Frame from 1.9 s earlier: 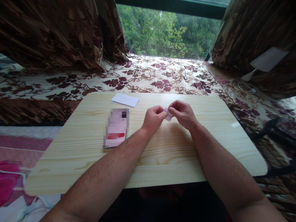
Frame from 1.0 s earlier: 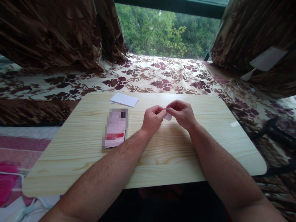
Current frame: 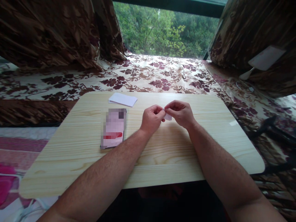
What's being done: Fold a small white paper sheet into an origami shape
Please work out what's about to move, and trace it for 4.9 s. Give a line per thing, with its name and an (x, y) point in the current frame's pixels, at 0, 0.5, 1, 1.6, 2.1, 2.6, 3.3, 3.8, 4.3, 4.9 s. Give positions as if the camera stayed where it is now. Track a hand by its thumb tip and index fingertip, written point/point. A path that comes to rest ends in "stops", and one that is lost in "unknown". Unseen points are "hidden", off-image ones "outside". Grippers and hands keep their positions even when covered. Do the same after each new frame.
right hand: (166, 110)/(166, 110) (165, 110)/(167, 111) (164, 110)/(168, 112) (166, 111)/(168, 113) (164, 112)/(167, 114) (164, 112)/(166, 114) (163, 113)/(166, 116) (162, 112)/(164, 114) stops

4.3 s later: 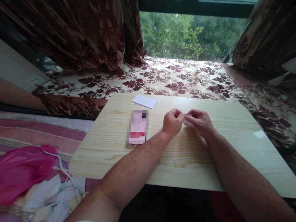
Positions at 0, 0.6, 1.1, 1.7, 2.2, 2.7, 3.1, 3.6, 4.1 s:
small folded white paper: (187, 120) (187, 118) (187, 121) (189, 123) (189, 122) (188, 117) (188, 118) (186, 114) (188, 114)
right hand: (184, 116)/(186, 118) (185, 116)/(186, 118) (185, 117)/(187, 118) (188, 119)/(188, 119) (188, 117)/(189, 119) (187, 117)/(188, 119) (187, 117)/(189, 119) (188, 115)/(189, 116) (191, 111)/(191, 112)

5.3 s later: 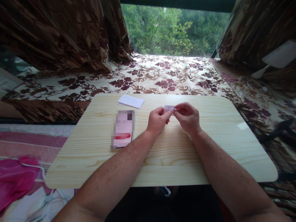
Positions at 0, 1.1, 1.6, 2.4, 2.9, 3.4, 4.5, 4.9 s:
right hand: (173, 111)/(175, 110) (171, 115)/(172, 115) (172, 114)/(172, 114) (173, 111)/(175, 114) stops

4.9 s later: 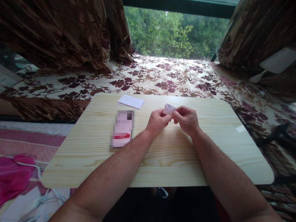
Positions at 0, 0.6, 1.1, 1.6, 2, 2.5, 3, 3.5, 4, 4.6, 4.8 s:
left hand: (172, 117)/(170, 119) (174, 117)/(172, 120) (174, 118)/(172, 121) (176, 118)/(173, 122) (176, 119)/(173, 122) (177, 119)/(175, 122) (176, 119)/(174, 122) (174, 117)/(172, 119) (171, 111)/(169, 115) (170, 111)/(168, 117) (169, 110)/(167, 115)

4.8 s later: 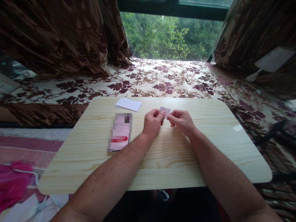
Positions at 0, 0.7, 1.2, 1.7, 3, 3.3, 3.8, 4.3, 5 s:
small folded white paper: (165, 112) (162, 112) (162, 111) (163, 111) (164, 112) (164, 112) (163, 113) (163, 115) (169, 123)
left hand: (165, 111)/(164, 117) (163, 112)/(161, 116) (164, 112)/(161, 116) (164, 111)/(162, 116) (167, 113)/(165, 116) (166, 112)/(165, 117) (167, 113)/(165, 117) (167, 115)/(164, 114) (171, 120)/(169, 122)
right hand: (166, 116)/(170, 121) (166, 117)/(170, 113) (166, 118)/(168, 116) (166, 118)/(167, 113) (169, 112)/(170, 113) (168, 114)/(168, 115) (169, 118)/(167, 118) (169, 116)/(168, 117) (172, 119)/(173, 118)

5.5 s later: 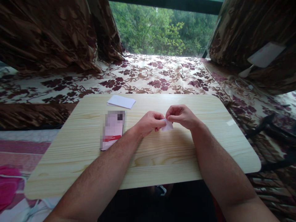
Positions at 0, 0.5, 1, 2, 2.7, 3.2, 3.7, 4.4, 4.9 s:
small folded white paper: (167, 125) (168, 125) (167, 126) (168, 125) (168, 123) (168, 123) (168, 123) (167, 120) (166, 119)
left hand: (166, 125)/(165, 126) (166, 124)/(165, 125) (166, 125)/(165, 125) (169, 122)/(166, 125) (169, 121)/(166, 124) (167, 119)/(166, 121) (167, 119)/(165, 122) (167, 117)/(164, 119) (166, 117)/(164, 120)

